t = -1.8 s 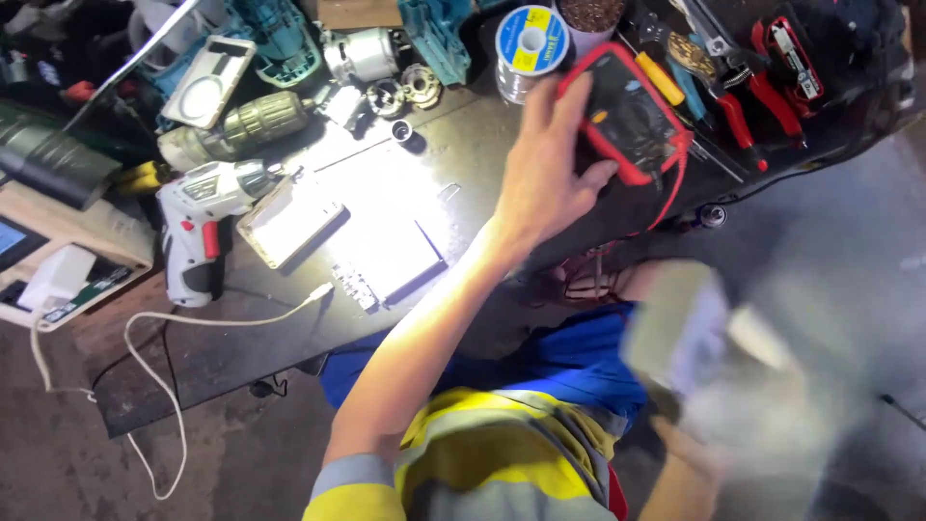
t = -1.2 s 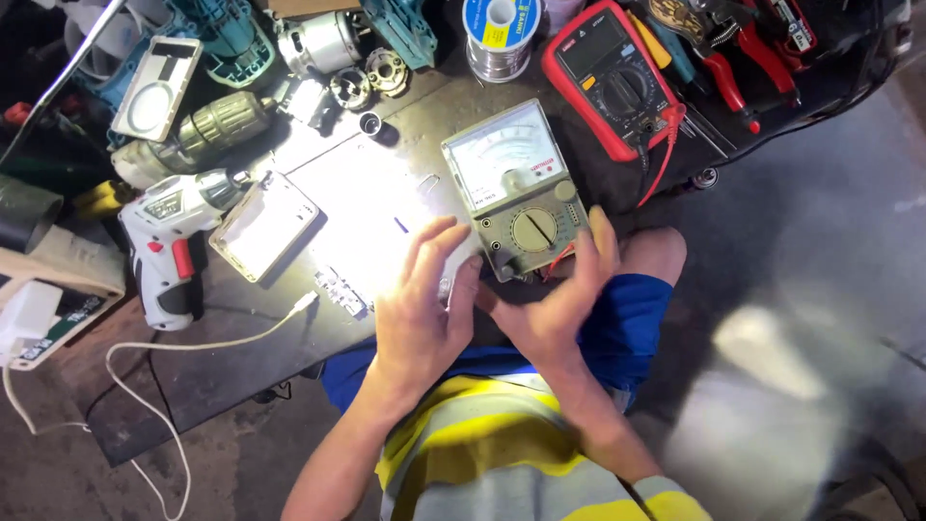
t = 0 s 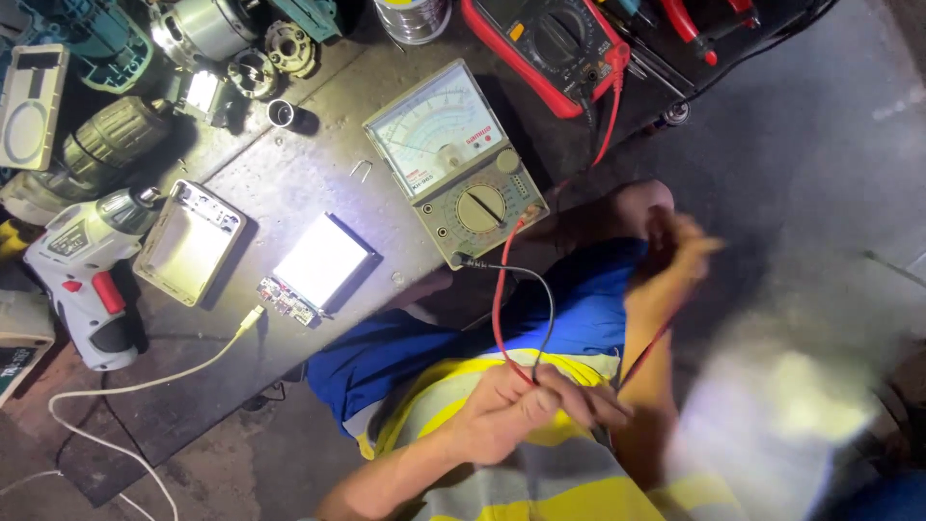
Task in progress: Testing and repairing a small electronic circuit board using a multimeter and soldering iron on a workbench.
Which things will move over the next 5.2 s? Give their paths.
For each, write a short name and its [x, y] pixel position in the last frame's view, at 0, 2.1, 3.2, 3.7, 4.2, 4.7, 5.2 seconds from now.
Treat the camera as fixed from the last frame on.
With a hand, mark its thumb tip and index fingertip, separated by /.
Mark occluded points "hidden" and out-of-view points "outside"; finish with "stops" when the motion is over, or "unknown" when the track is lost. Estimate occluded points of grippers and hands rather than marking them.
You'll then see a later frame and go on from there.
black test probe with lead: [586, 398] [329, 391] [285, 432] [269, 448] [296, 499] [228, 451] [243, 436]
red test probe with lead: [637, 362] [368, 375] [408, 457] [404, 373] [361, 410] [363, 375] [369, 370]
left hand: [560, 403]/[595, 423] [383, 392]/[393, 375] [329, 465]/[349, 440] outside [296, 464]/[312, 422] [260, 417]/[252, 403] [275, 403]/[266, 393]
right hand: [686, 238]/[640, 233] [336, 419]/[349, 345] [364, 479]/[360, 480] [364, 381]/[370, 373] [316, 424]/[319, 405] [328, 381]/[327, 367] [331, 379]/[336, 369]

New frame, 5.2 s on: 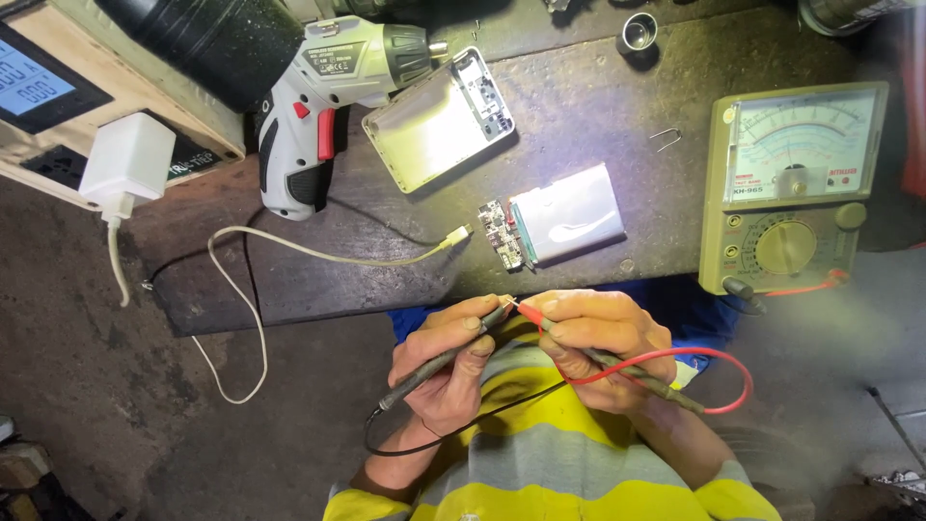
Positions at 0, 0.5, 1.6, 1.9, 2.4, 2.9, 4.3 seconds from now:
black test probe with lead: [438, 362] [442, 290] [455, 279] stops
red test probe with lead: [611, 360] [606, 264] [577, 267] [581, 270] [572, 274] stops
left hand: [483, 343]/[475, 328] [480, 262]/[469, 245] [491, 243]/[475, 230] [494, 241]/[478, 230] [494, 240]/[483, 234] [494, 241]/[483, 232] [488, 236]/[475, 232]
right hand: [554, 346]/[562, 339] [524, 239]/[541, 235] [505, 233]/[524, 228] [506, 237]/[528, 231] [502, 241]/[522, 235] stops

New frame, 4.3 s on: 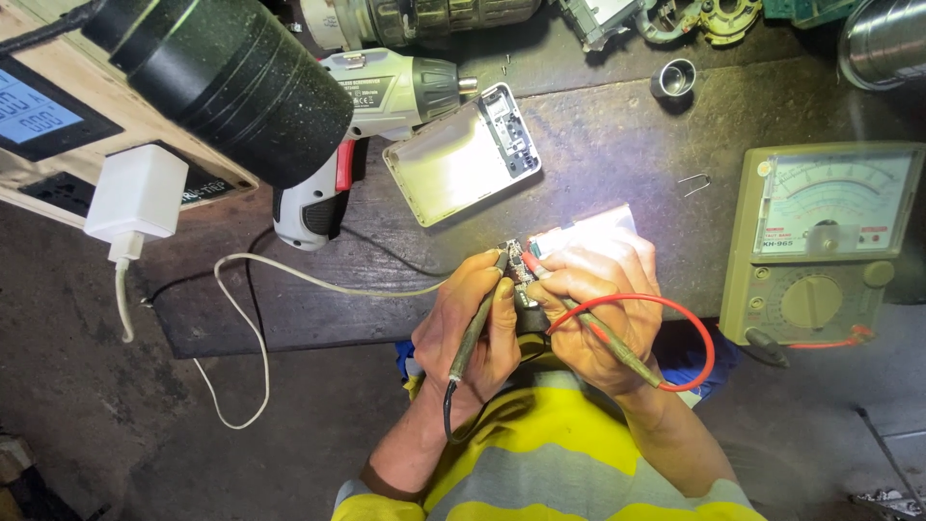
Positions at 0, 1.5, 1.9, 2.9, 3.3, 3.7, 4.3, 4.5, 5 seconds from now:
red test probe with lead: [595, 327] [613, 320] [602, 314] [602, 313] [602, 312] [601, 313] [610, 312] [610, 309] [603, 312]
left hand: [512, 281]/[498, 276] [521, 286]/[507, 279] [521, 287]/[507, 279] [520, 285]/[509, 278] [518, 284]/[507, 277] [519, 285]/[507, 278] [494, 299]/[495, 288] [494, 299]/[495, 287] [517, 292]/[508, 286]
right hand: [524, 288]/[541, 284] [537, 283]/[557, 279] [524, 281]/[547, 276] [525, 278]/[546, 272] [527, 277]/[548, 272] [526, 277]/[546, 274] [542, 276]/[541, 272] [541, 275]/[546, 272] [518, 275]/[541, 280]

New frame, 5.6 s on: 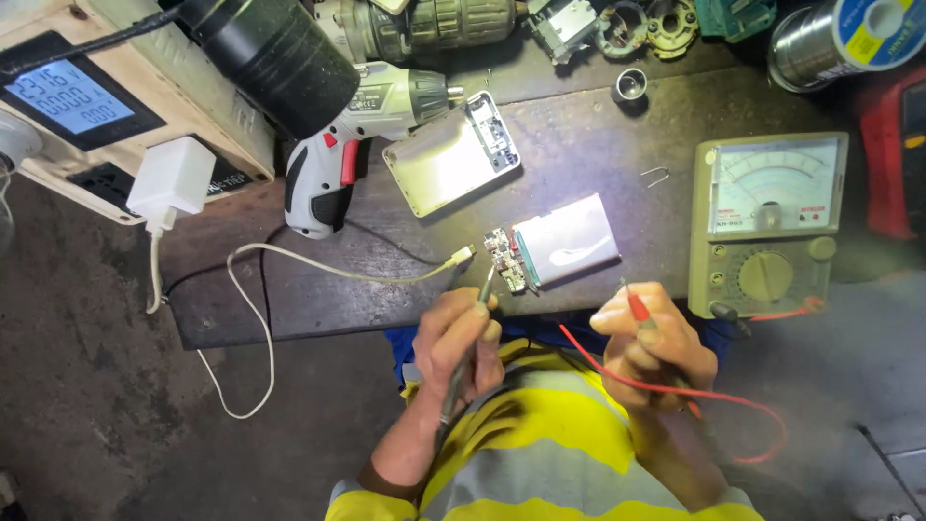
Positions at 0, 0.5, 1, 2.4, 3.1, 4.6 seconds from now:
black test probe with lead: [463, 362] [658, 362] [850, 316] [849, 261] [850, 251] hidden
red test probe with lead: [660, 347] [711, 415] [872, 380] [846, 302] [840, 285] hidden
left hand: [492, 327]/[482, 312] [651, 401]/[680, 364] [606, 415]/[625, 409] [467, 304]/[464, 289] [465, 298]/[460, 287] [458, 305]/[458, 292]
right hand: [628, 375]/[633, 355] [650, 428]/[696, 379] [829, 308]/[871, 342] [883, 260]/[858, 214] [892, 272]/[884, 239] [841, 319]/[863, 304]

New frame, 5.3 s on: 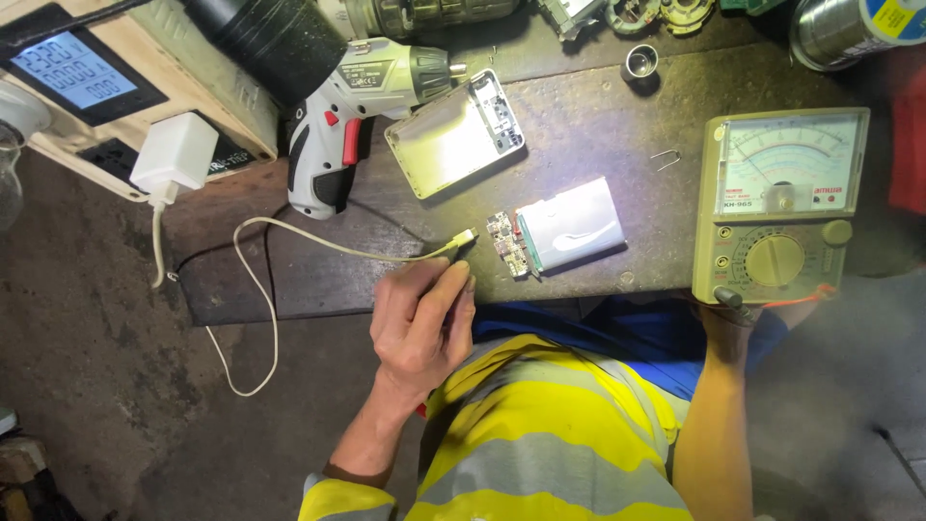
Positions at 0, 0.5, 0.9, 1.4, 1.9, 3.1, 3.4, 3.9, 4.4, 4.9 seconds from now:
white USB charging cable: [260, 220] [276, 203] [274, 203] [278, 202] stops
left hand: [469, 287]/[464, 266] [461, 245]/[452, 234] [455, 242]/[451, 236] [454, 243]/[454, 238] [458, 244]/[456, 235] [463, 236]/[463, 231] [463, 236]/[464, 229] [464, 241]/[464, 231] [462, 247]/[458, 235] [451, 263]/[447, 252]
right hand: [700, 265]/[728, 236] [694, 266]/[717, 248] [676, 301]/[701, 300] [517, 274]/[516, 220] [521, 262]/[506, 189] [519, 261]/[508, 193] [518, 262]/[509, 194] [524, 267]/[512, 193] [624, 180]/[623, 150] [638, 159]/[650, 133]

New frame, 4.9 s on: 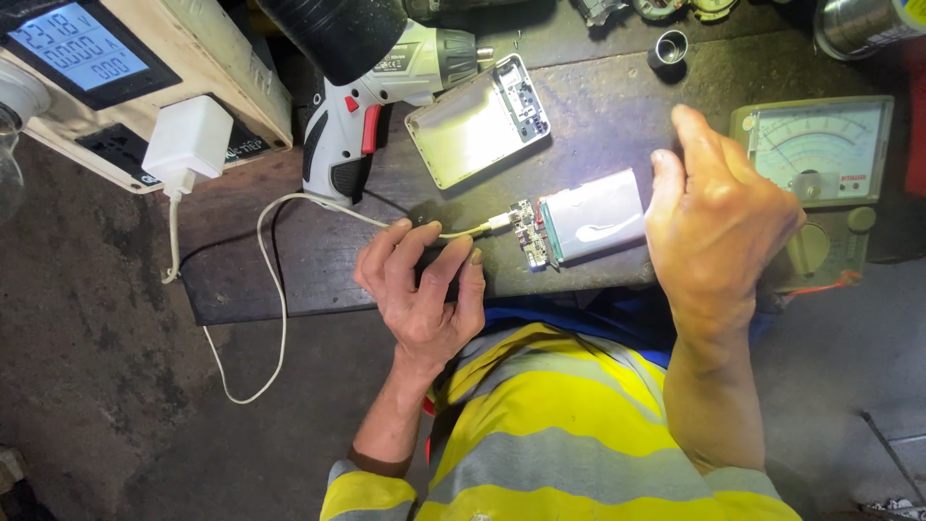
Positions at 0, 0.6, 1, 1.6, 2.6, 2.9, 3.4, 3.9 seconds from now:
small U-shaped metal wire: [690, 149] [690, 149] hidden hidden [682, 168] [616, 319] [561, 330] [549, 305]
left hand: [474, 257]/[470, 246] [470, 259]/[463, 251] [455, 262]/[449, 254] [457, 279]/[458, 272] [469, 268]/[462, 260] [536, 341]/[532, 319] [551, 333]/[553, 330] [542, 306]/[541, 297]
right hand: [662, 150]/[678, 123] [704, 140]/[725, 115] [663, 174]/[694, 142] [687, 163]/[697, 160] [682, 176]/[704, 171] [625, 316]/[634, 330] [558, 340]/[569, 315] [569, 313]/[560, 310]

